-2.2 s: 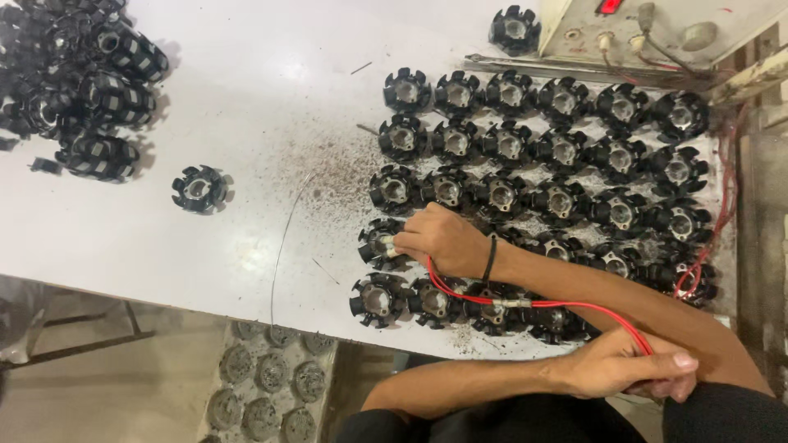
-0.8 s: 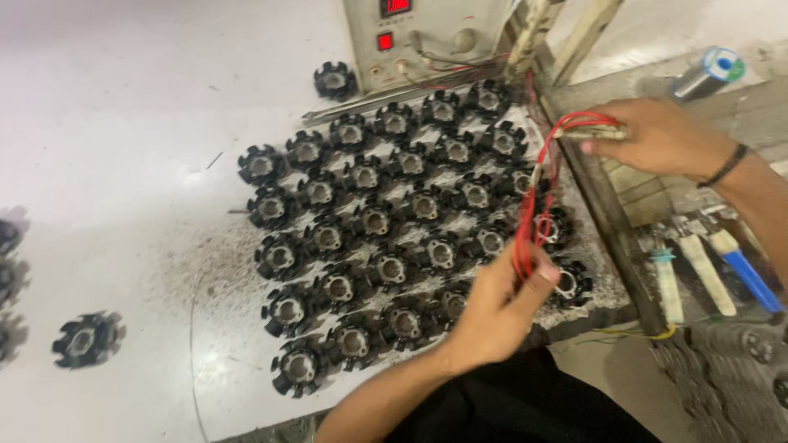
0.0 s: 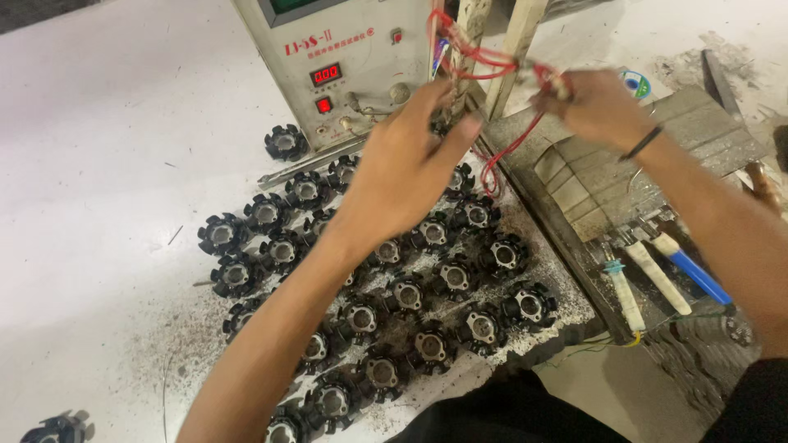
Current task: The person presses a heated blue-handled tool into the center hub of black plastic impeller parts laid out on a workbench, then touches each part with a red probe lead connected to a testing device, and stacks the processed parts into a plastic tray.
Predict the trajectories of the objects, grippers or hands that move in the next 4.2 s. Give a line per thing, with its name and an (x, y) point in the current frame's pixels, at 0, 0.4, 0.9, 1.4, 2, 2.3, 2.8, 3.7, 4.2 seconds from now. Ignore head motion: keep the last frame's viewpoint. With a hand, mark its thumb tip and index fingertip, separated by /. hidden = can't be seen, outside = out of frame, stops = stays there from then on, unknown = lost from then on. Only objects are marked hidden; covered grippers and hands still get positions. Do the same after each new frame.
red probe lead: (499, 62) (504, 146) hidden hidden hidden hidden hidden hidden hidden
black impeller part: (222, 234) (222, 234) (211, 240) (214, 270) (186, 319) (167, 288) (134, 310) outside outside
black impeller part: (235, 274) (235, 274) (235, 274) (221, 283) (184, 329) (166, 302) (126, 330) outside outside
black impeller part: (244, 320) (244, 320) (244, 320) (244, 320) (204, 331) (196, 296) (181, 311) (185, 262) (185, 262)
black impeller part: (265, 378) (265, 378) (265, 378) (265, 378) (265, 378) (265, 378) (212, 376) (95, 371) (41, 395)
left hand: (467, 127)/(444, 88) outside outside (220, 440)/(223, 437) outside outside (241, 348)/(216, 328) (95, 375)/(96, 370) (90, 352)/(13, 350)
right hand: (532, 105)/(549, 117) (512, 90)/(512, 74) (187, 276)/(204, 242) (221, 312)/(237, 277) (218, 354)/(211, 316) (203, 334)/(208, 285) (189, 344)/(176, 298) (63, 356)/(22, 321) (96, 332)/(64, 315)

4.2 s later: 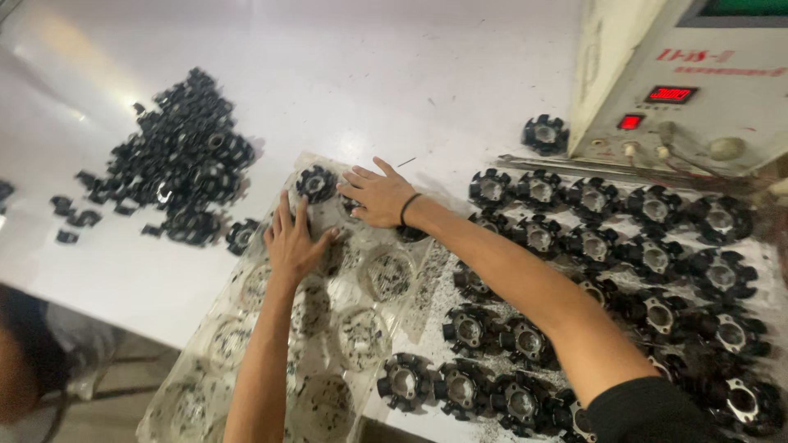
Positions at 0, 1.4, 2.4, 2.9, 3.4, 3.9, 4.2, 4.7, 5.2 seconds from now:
black impeller part: (293, 225) (357, 161) stops
black impeller part: (404, 381) (465, 381) (252, 316) (290, 289) (316, 262) stops
black impeller part: (490, 188) (403, 234) (390, 220) stops
black impeller part: (488, 226) (404, 242) (404, 168) stops
black impeller part: (475, 277) (406, 249) (457, 178) stops
black impeller part: (468, 330) (468, 330) (458, 317) (450, 230) stops
black impeller part: (459, 389) (470, 395) (335, 209) stops
black impeller part: (539, 191) (539, 191) (539, 191) (541, 187) (532, 226) (517, 239) (421, 274) (383, 308) (347, 340)
black impeller part: (537, 237) (537, 237) (537, 237) (537, 237) (529, 238) (516, 251) (421, 282) (368, 275) (368, 275)
black impeller part: (533, 283) (533, 283) (533, 283) (533, 283) (533, 283) (517, 264) (422, 290) (429, 293) (429, 293)
black impeller part: (526, 341) (526, 341) (526, 341) (526, 341) (526, 341) (532, 342) (548, 350) (332, 342) (401, 354)
black impeller part: (521, 405) (521, 405) (521, 405) (521, 405) (521, 405) (448, 386) (405, 376) (336, 358) (289, 325)
left hand: (338, 219)/(301, 186) (470, 429)/(464, 382) (292, 323)/(254, 325) (333, 291)/(297, 299) (448, 308)/(422, 285) (549, 398)/(530, 365) (542, 370)/(529, 334) (357, 354)/(326, 349) (419, 383)/(380, 351)
right hand: (351, 208)/(337, 182) (401, 276)/(404, 244) (475, 349)/(432, 314) (502, 215)/(519, 206) (507, 252)/(534, 236) (495, 289)/(505, 254) (414, 315)/(414, 279) (352, 359)/(340, 340) (549, 253)/(565, 231)

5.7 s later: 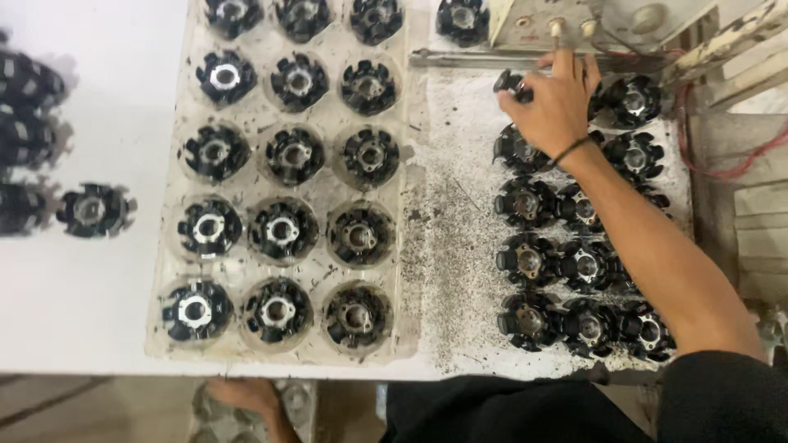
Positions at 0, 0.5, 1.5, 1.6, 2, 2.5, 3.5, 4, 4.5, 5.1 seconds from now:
clear plastic tray: (252, 412) (221, 397) (10, 296) (71, 239) (239, 174) (277, 156) (286, 166) stops
black impeller part: (520, 90) (532, 142) (502, 166) (498, 165) (500, 67) outside outside stops
black impeller part: (520, 148) (529, 155) (503, 173) (498, 173) (496, 88) outside outside stops
black impeller part: (526, 203) (526, 203) (504, 182) (500, 181) (493, 113) outside (370, 0) stops
black impeller part: (527, 261) (527, 261) (527, 261) (527, 261) (527, 261) (527, 261) (527, 261) (542, 292) (499, 237) (198, 96)
black impeller part: (528, 321) (528, 321) (528, 321) (528, 321) (528, 321) (528, 321) (528, 321) (543, 328) (500, 252) (215, 68)
black impeller part: (579, 96) (579, 96) (579, 96) (579, 96) hidden hidden (578, 89) (577, 135) (581, 182) (353, 39)
black impeller part: (580, 150) (580, 150) (580, 150) (580, 150) (580, 150) (580, 150) (580, 150) (576, 148) (578, 192) (354, 53)
black impeller part: (579, 207) (579, 207) (579, 207) (579, 207) (579, 207) (579, 207) (579, 207) (579, 207) (576, 202) (354, 65)
left hand: (235, 359)/(234, 361) (320, 300)/(324, 302) (213, 114)/(185, 80) (323, 1)/outside (256, 40)/outside (279, 18)/outside (469, 130)/(489, 118) (556, 341)/(557, 308) (497, 283)/(513, 252) (243, 101)/(189, 91)
right hand: (498, 105)/(524, 102) (505, 180)/(533, 152) (494, 216)/(515, 181) (491, 214)/(509, 179) (477, 104)/(484, 54) (297, 1)/outside (552, 104)/(589, 73) (565, 170)/(596, 147) (571, 222)/(597, 183) (341, 94)/(352, 43)

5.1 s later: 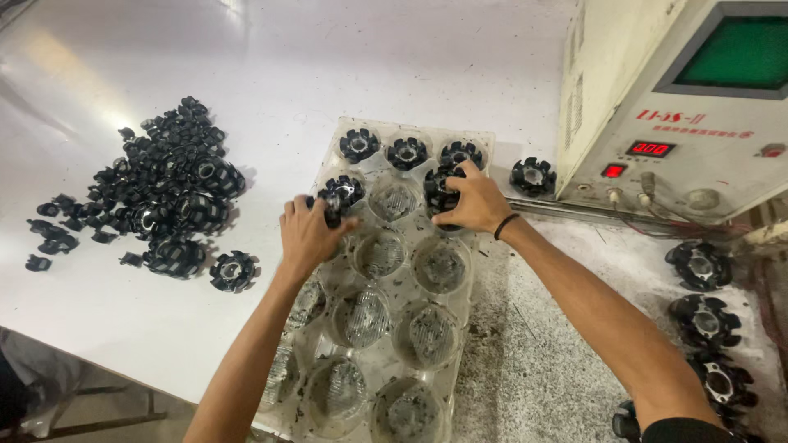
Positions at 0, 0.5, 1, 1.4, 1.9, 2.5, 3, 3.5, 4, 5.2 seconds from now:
black impeller part: (326, 207) (316, 244) (322, 238) stops
black impeller part: (443, 185) (384, 246) (377, 249) stops
black impeller part: (442, 193) (392, 198) stops
black impeller part: (648, 426) (648, 426) (648, 426) (649, 433) outside (341, 268) (274, 331) (271, 364) stops
black impeller part: outside outside outside outside (492, 389) (343, 280) (296, 294) stops
black impeller part: (699, 265) (699, 265) (688, 258) (690, 307) (715, 361) (441, 243) (421, 323) (359, 306) stops
black impeller part: (704, 321) (704, 321) (707, 341) (709, 356) (712, 376) (438, 256) (420, 333) (423, 326) stops
black impeller part: (719, 381) (719, 381) (719, 381) (715, 387) (710, 394) (436, 266) (440, 259) stops
black impeller part: outside outside outside outside outside outside outside (612, 438) (481, 424) (404, 125)
left hand: (359, 219)/(327, 208) (386, 249)/(373, 215) (610, 390)/(647, 370) outside outside (355, 300)/(331, 292) (288, 351)/(262, 343) (358, 408)/(335, 391) outside (342, 394)/(305, 390)
right hand: (427, 224)/(442, 192) (375, 277)/(382, 248) (662, 281)/(710, 249) (672, 348)/(716, 325) (683, 404)/(730, 385) (423, 296)/(432, 256) (393, 383)/(410, 335) (608, 407)/(619, 366) outside/(447, 412) (456, 262)/(461, 251)

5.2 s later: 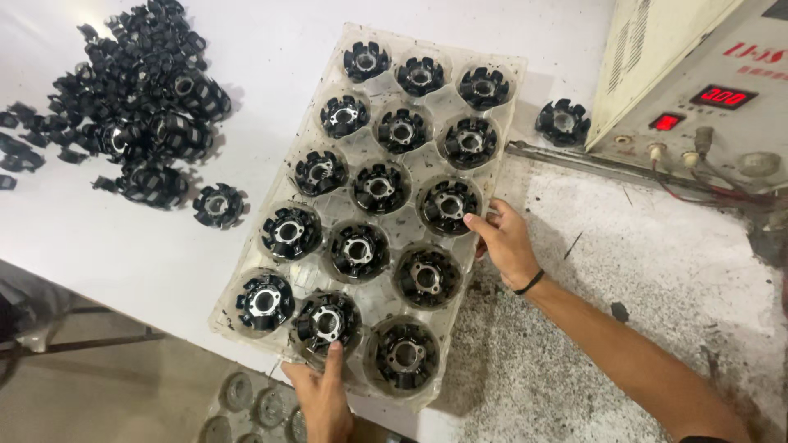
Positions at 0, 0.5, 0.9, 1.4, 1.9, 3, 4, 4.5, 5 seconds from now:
clear plastic tray: (369, 215) (419, 51) (431, 31) stops
clear plastic tray: (376, 203) (421, 35) (432, 14) stops
black impeller part: (218, 206) (218, 206) (199, 209) (381, 232) (396, 228) (563, 253) (658, 314) (668, 266) (673, 271)
black impeller part: hidden hidden hidden hidden (220, 147) (374, 184) (660, 247) (676, 214) (675, 216)
black impeller part: hidden hidden hidden hidden (269, 159) (458, 206) (458, 206) (458, 206) (480, 203)
black impeller part: hidden hidden hidden hidden (233, 202) (409, 236) stops
left hand: (337, 344)/(298, 337) (406, 116)/(358, 133) (264, 158)/(212, 140) (133, 110)/(81, 116) (249, 151)/(206, 141) (410, 201)/(372, 200) (668, 276)/(685, 250) (682, 241)/(696, 210) (539, 244)/(519, 212)
right hand: (470, 215)/(475, 203) (484, 186)/(493, 162) (434, 215)/(442, 186) (419, 229)/(428, 192) (415, 248)/(405, 212) (560, 285)/(569, 257) (660, 356)/(676, 335) (658, 301)/(685, 285) (665, 305)/(683, 284)

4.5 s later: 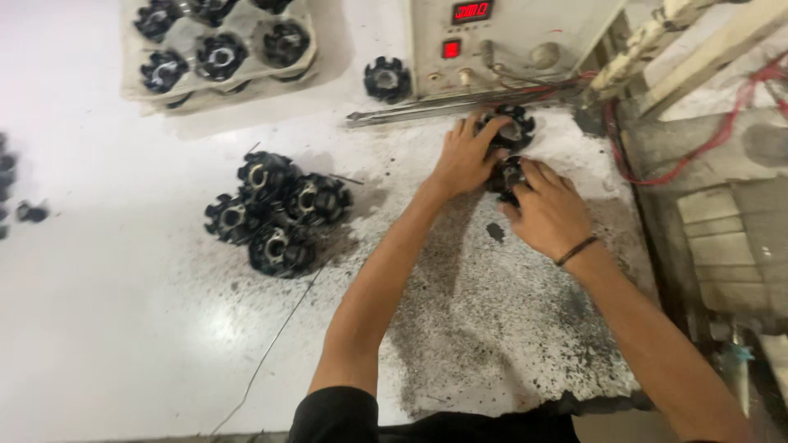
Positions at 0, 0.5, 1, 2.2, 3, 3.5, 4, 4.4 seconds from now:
black impeller part: (508, 178) (514, 181) (544, 259) (531, 234) stops
black impeller part: (320, 199) (329, 190) (520, 181) stops
black impeller part: hidden hidden (331, 201) (548, 329) (537, 290) (550, 361) (554, 348) (558, 357)
black impeller part: hidden hidden hidden (382, 221) (432, 257) (548, 292) (539, 296) (539, 296)
black impeller part: (281, 247) (281, 247) (281, 247) (281, 247) (281, 247) (281, 247) (277, 244) (420, 290)
left hand: (505, 153)/(504, 122) (373, 211)/(344, 190) (518, 213)/(521, 179) (530, 359)/(546, 331) (443, 278)/(440, 258) (534, 323)/(542, 295) (321, 258)/(275, 250) (398, 318)/(402, 293)
right hand: (504, 214)/(521, 190) (509, 216)/(519, 190) (533, 291)/(546, 262) (555, 291)/(544, 259) (540, 327)/(550, 301) (542, 396)/(562, 369) (535, 368)/(556, 345) (434, 339)/(432, 302)

